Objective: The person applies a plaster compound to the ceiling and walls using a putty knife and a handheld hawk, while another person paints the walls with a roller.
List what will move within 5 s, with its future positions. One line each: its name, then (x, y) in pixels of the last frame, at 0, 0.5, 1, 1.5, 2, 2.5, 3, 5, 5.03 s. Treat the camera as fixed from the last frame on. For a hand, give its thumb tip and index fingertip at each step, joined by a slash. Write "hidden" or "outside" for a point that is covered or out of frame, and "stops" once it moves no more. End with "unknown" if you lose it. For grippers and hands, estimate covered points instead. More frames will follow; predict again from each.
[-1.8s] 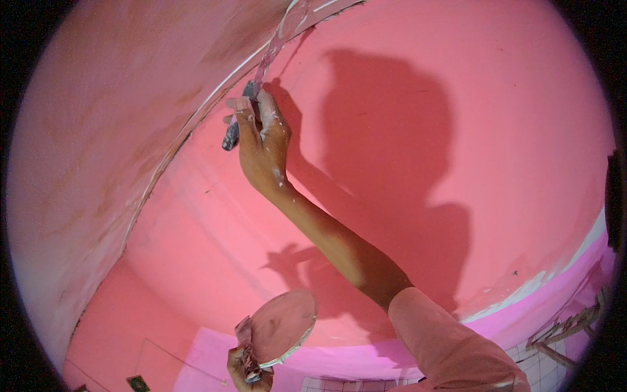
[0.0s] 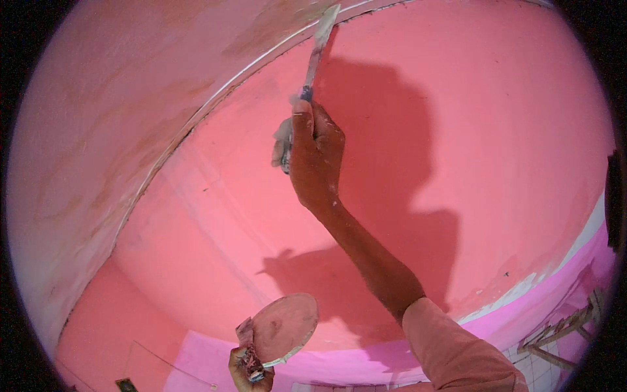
narrow putty knife with dark handle: (307, 92) (246, 86) (314, 108) (282, 111) (293, 144) (286, 129) (332, 91) (307, 86) (303, 83)
round plate of plaster (hawk): (284, 328) (283, 330) (284, 331) (287, 330) (283, 330) (283, 330) (284, 330) (287, 345) (286, 346)
plaster-stained scraper with speckled handle: (250, 351) (248, 353) (252, 353) (254, 353) (252, 352) (252, 352) (252, 352) (261, 369) (260, 369)
left hand: (248, 352)/(247, 342) (238, 351)/(245, 342) (244, 353)/(250, 341) (255, 354)/(253, 348) (246, 350)/(249, 340) (241, 351)/(246, 341) (244, 351)/(249, 334) (256, 368)/(253, 370) (256, 368)/(253, 368)
right hand: (300, 104)/(283, 113) (226, 105)/(228, 101) (303, 123)/(295, 131) (273, 131)/(272, 128) (286, 161)/(285, 158) (289, 147)/(287, 139) (326, 104)/(314, 123) (294, 108)/(296, 95) (290, 103)/(293, 91)

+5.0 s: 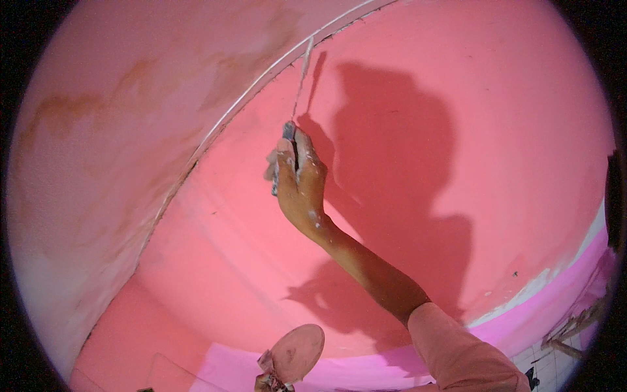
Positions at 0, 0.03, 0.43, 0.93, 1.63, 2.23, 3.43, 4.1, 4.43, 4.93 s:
narrow putty knife with dark handle: (291, 123) (287, 120) (247, 106) (320, 120) (317, 113) (309, 120) (378, 311) (359, 317) (359, 332) (349, 345)
round plate of plaster (hawk): (297, 353) (297, 353) (293, 351) (302, 345) (302, 345) (303, 348) (331, 336) (314, 333) (311, 343) (299, 348)
plaster-stained scraper with speckled handle: (273, 374) (273, 374) (270, 371) (277, 365) (279, 365) (279, 367) (316, 358) (300, 357) (305, 367) (298, 370)
left hand: (269, 373)/(267, 375) (269, 373)/(266, 374) (266, 373)/(267, 367) (276, 365)/(276, 359) (277, 364)/(276, 368) (277, 366)/(275, 372) (315, 356)/(319, 353) (300, 358)/(304, 358) (302, 365)/(300, 357) (297, 368)/(298, 363)
right hand: (280, 148)/(282, 133) (277, 143)/(279, 129) (234, 129)/(237, 126) (314, 139)/(309, 138) (313, 134)/(308, 138) (304, 137)/(296, 143) (391, 320)/(380, 325) (373, 327)/(370, 336) (370, 339)/(367, 342) (363, 353)/(359, 339)

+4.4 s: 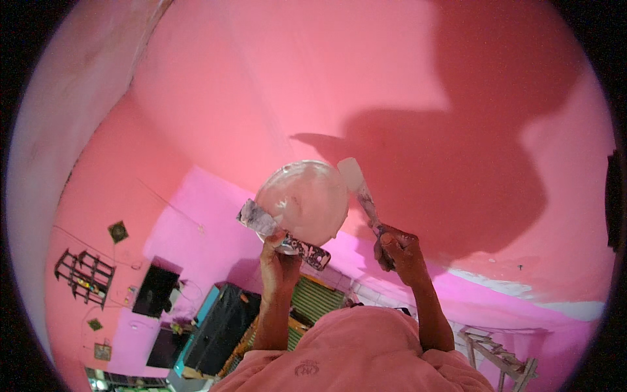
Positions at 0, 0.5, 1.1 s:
narrow putty knife with dark handle: (371, 216) (348, 226) (365, 221)
round plate of plaster (hawk): (302, 204) (282, 204) (281, 205)
right hand: (384, 234)/(372, 234) (361, 246)/(363, 224) (371, 236)/(369, 240)

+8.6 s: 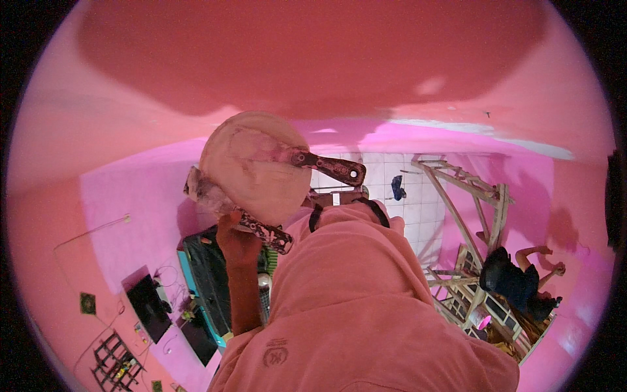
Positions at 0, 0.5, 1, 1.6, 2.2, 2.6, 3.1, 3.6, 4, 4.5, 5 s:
narrow putty knife with dark handle: (302, 159) (330, 145) (331, 143) (329, 136) (362, 131) (365, 129) (385, 133) (409, 142) (432, 157) (476, 195) (477, 216)
round plate of plaster (hawk): (256, 171) (282, 157) (282, 153) (290, 141) (330, 117) (336, 112) (351, 113) (355, 129) (369, 139) (372, 132) (368, 133)
plaster-stained scraper with speckled handle: (237, 216) (263, 199) (267, 203) (232, 160) hidden hidden hidden (318, 166) (333, 173) stops
left hand: (228, 213)/(232, 190) (261, 203)/(263, 178) (267, 201)/(269, 184) (284, 167)/(284, 163) (297, 159)/(293, 164) (296, 163)/(297, 163) (309, 160)/(311, 160) (321, 168)/(325, 151) (342, 185)/(335, 148) (342, 184)/(337, 145) (344, 179)/(335, 145)

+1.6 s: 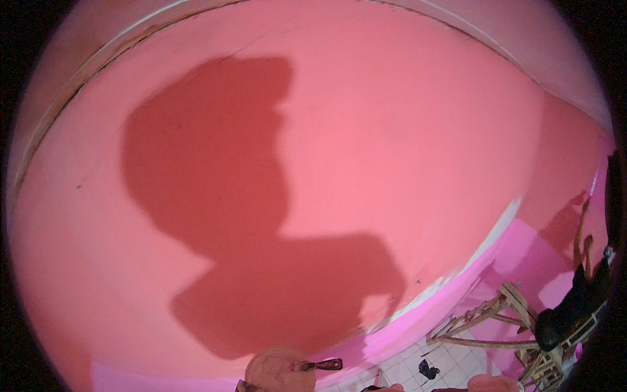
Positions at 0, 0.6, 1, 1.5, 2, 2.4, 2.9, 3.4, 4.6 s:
narrow putty knife with dark handle: (306, 366) (326, 356) (332, 353) (344, 350) (353, 350) (360, 353) (399, 355) (418, 362) (376, 374)
round plate of plaster (hawk): (280, 373) (302, 354) (307, 349) (315, 347) (315, 357) (322, 360) (321, 356) (320, 357) (331, 364)
plaster-stained scraper with speckled handle: (243, 387) hidden hidden hidden (300, 384) (307, 385) (304, 384) (307, 384) (313, 389)
left hand: (280, 390)/(280, 387) (288, 383)/(285, 386) (291, 387)/(291, 387) (297, 383)/(299, 382) (301, 384)/(302, 375) (313, 389)/(305, 371) (311, 388)/(304, 369) (312, 385)/(304, 370) outside/(315, 377)
right hand: (427, 387)/(432, 388) (401, 363)/(399, 362) (390, 355)/(387, 355) (406, 343)/(401, 343) (402, 359)/(404, 341) (385, 366)/(382, 347) (426, 358)/(411, 349) (440, 365)/(426, 358) (410, 376)/(393, 370)

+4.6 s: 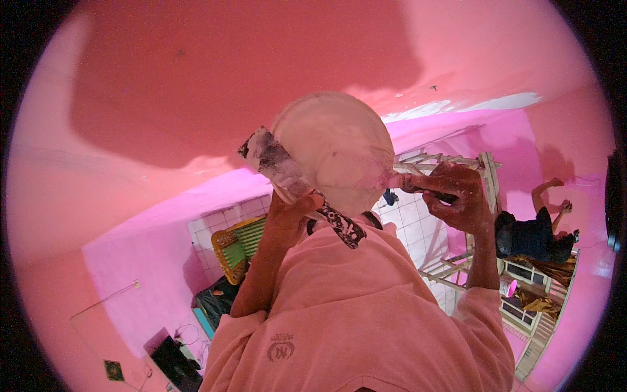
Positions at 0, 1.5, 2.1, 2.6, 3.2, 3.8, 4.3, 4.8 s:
narrow putty knife with dark handle: (394, 180) (421, 175) (501, 298) hidden hidden hidden hidden hidden
round plate of plaster (hawk): (331, 154) (353, 144) (397, 201) hidden hidden hidden hidden hidden
plaster-stained scraper with speckled handle: (304, 191) (326, 182) (330, 252) hidden hidden hidden hidden hidden
left hand: (311, 198)/(306, 173) (340, 190)/(327, 159) (344, 272)/(337, 202) unknown
right hand: (434, 198)/(421, 181) (431, 201)/(439, 188) (478, 358)/(476, 314) unknown

